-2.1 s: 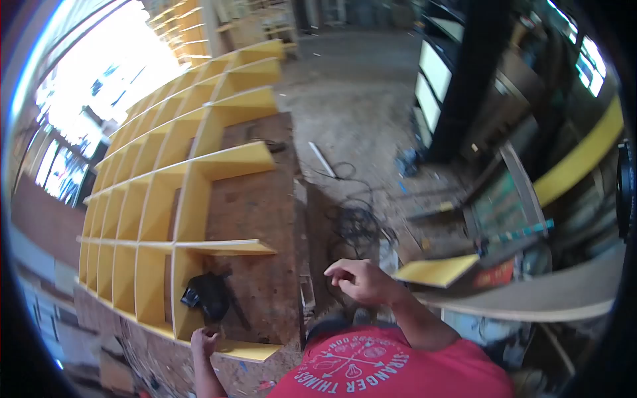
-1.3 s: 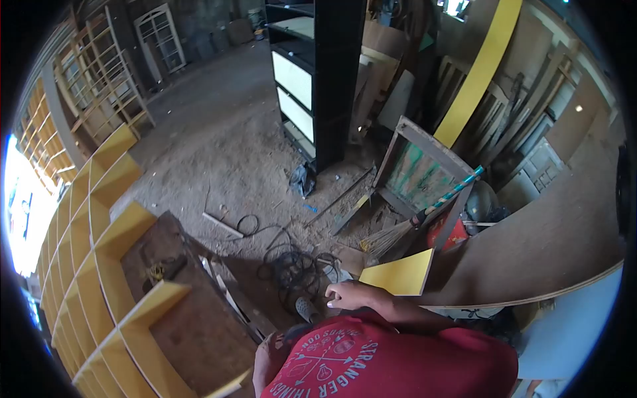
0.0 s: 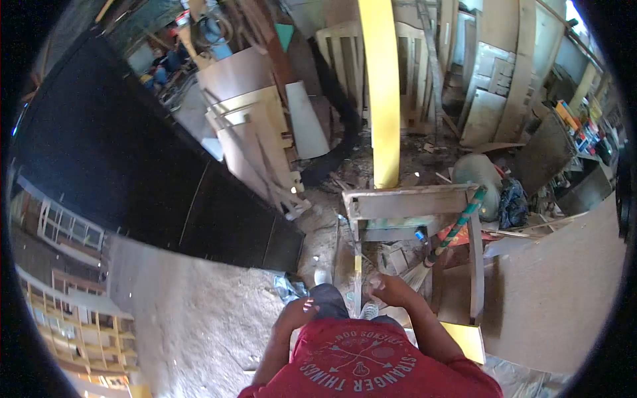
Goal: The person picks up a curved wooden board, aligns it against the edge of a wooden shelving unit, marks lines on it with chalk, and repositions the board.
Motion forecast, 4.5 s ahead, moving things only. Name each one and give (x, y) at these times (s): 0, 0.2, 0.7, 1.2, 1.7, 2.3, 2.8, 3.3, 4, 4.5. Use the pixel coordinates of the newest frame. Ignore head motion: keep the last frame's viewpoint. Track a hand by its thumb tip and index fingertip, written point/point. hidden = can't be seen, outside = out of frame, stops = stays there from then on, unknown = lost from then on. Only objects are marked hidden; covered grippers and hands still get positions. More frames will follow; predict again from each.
long yellow-faced plywood board: (383, 75) (383, 75) (383, 75) (383, 75) (383, 75) (386, 53) (389, 56) (429, 7) (533, 198) (483, 307)
left hand: (319, 308)/(313, 301) (321, 248)/(318, 247) (325, 190)/(323, 191) (345, 151)/(345, 153) (364, 43)/(366, 49) (391, 42)/(390, 41) (400, 35)/(399, 37) (391, 33)/(389, 40) (382, 76)/(378, 78) (361, 120)/(386, 119)
right hand: (370, 293)/(375, 282) (391, 272)/(397, 265) (369, 226)/(376, 226) (369, 203)/(386, 201) (374, 174)/(391, 184) (379, 173)/(391, 189) (383, 172)/(398, 186) (409, 43)/(440, 52) (412, 152)/(429, 147) (358, 265)/(395, 255)

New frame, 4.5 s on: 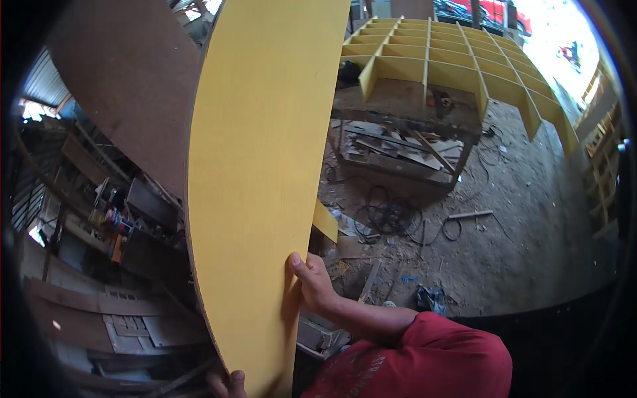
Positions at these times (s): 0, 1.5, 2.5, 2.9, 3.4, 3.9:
long yellow-faced plywood board: (254, 199) hidden (437, 154) (436, 138) (462, 122) (458, 107)

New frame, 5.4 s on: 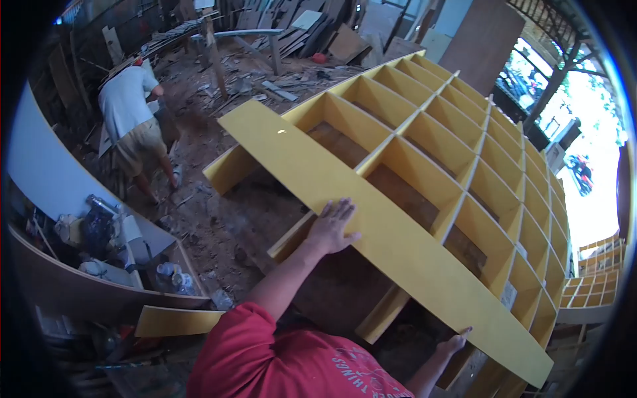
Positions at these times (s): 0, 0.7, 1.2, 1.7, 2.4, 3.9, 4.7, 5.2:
long yellow-faced plywood board: (390, 237) (413, 254) (390, 234) (384, 229) (388, 230) (450, 239) (448, 239) (425, 224)
left hand: (357, 235)/(350, 203) (272, 137)/(255, 122) (237, 108)/(228, 114) (256, 94)/(251, 99) (226, 115)/(224, 117) (273, 115)/(270, 118) (272, 124)/(273, 120) (245, 107)/(249, 105)
right hand: (472, 327)/(467, 320) (474, 325)/(461, 328) (474, 327)/(459, 334) (474, 328)/(458, 335) (453, 320)/(449, 321) (478, 288)/(487, 310) (478, 291)/(475, 295) (485, 305)/(479, 308)

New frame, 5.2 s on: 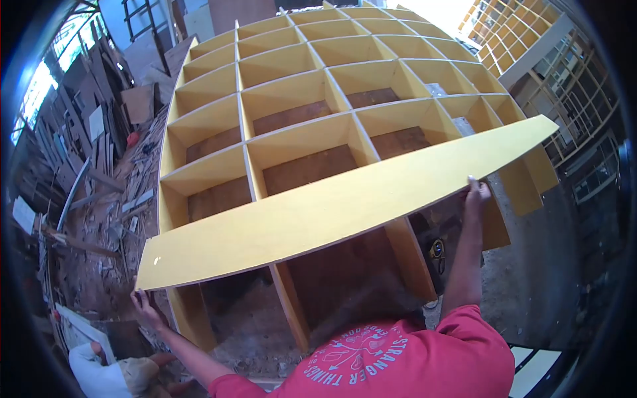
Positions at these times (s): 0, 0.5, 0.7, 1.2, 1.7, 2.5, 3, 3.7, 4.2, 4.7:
long yellow-faced plywood board: (366, 197) (362, 169) (364, 152) (366, 154) (351, 153) (326, 164) (334, 131) (391, 118) (397, 134) (390, 157)
left hand: (137, 289)/(137, 282) (123, 244)/(121, 242) (154, 240)/(142, 241) (156, 250)/(151, 247) (147, 254)/(143, 250) (149, 258)/(148, 254) (117, 235)/(121, 233) (115, 235)/(120, 235) (129, 257)/(134, 254) (153, 238)/(155, 248)
right hand: (472, 174)/(469, 181) (455, 123)/(454, 133) (433, 152)/(439, 153) (429, 158)/(427, 165) (438, 138)/(437, 149) (439, 144)/(437, 154) (435, 92)/(435, 108) (437, 92)/(433, 110) (444, 121)/(440, 138) (437, 160)/(441, 166)

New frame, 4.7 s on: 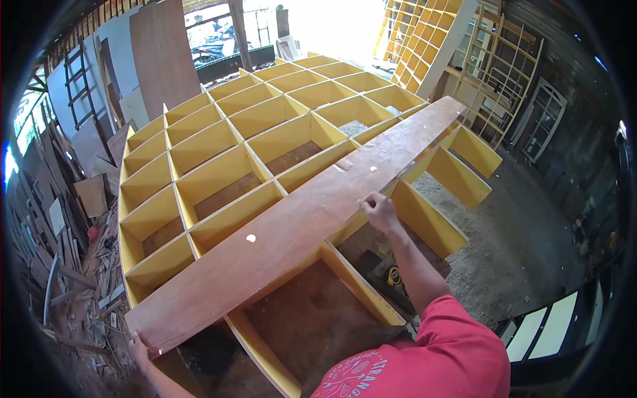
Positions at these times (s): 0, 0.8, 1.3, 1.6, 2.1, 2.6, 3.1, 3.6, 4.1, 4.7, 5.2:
long yellow-faced plywood board: (315, 213) (336, 250) (312, 239) (314, 236) (311, 237) (312, 236) (308, 238) (267, 269) (243, 284) (306, 257) (323, 252)
left hand: (133, 330)/(137, 340) (123, 355)/(121, 356) (120, 353)/(114, 352) (119, 351)/(111, 350) (119, 351)/(112, 353) (119, 353)/(111, 352) (119, 351)/(113, 349) (122, 359)/(118, 351) (117, 361)/(120, 348) (135, 355)/(117, 368) (131, 361)/(116, 370)
right hand: (359, 201)/(365, 204) (322, 271)/(335, 244) (323, 266)/(342, 239) (323, 266)/(342, 239) (322, 266)/(341, 238) (322, 266)/(339, 238) (322, 267)/(336, 239) (319, 264)/(332, 238) (321, 262)/(333, 239) (328, 264)/(345, 240) (327, 262)/(344, 239)

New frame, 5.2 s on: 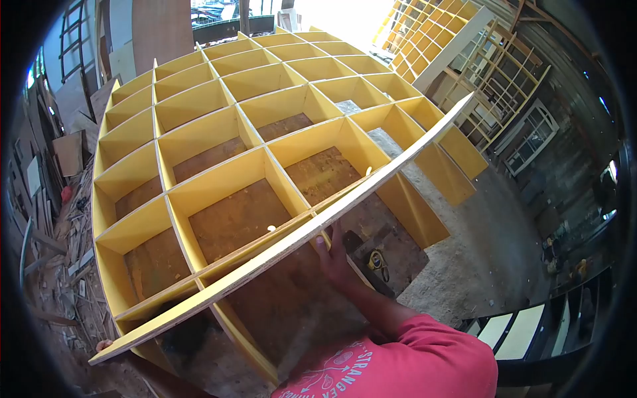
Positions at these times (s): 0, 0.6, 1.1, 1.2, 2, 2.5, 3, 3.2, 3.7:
long yellow-faced plywood board: (314, 228) (315, 228) (309, 223) (307, 220) (297, 187) (297, 185) (298, 187) (298, 195) (295, 195)
left hand: (101, 339)/(87, 350) (99, 344)/(87, 350) (95, 339)/(84, 341) (94, 337)/(82, 338) (82, 307)/(92, 310) (88, 301)/(91, 307) (92, 300)/(98, 316) (94, 310)/(97, 325) (98, 297)/(101, 311)
right hand: (319, 238)/(337, 216) (317, 238)/(336, 214) (316, 239)/(333, 215) (315, 239)/(332, 215) (328, 207)/(330, 205) (336, 181)/(336, 194) (341, 174)/(339, 190) (343, 184)/(341, 201) (344, 182)/(342, 199)

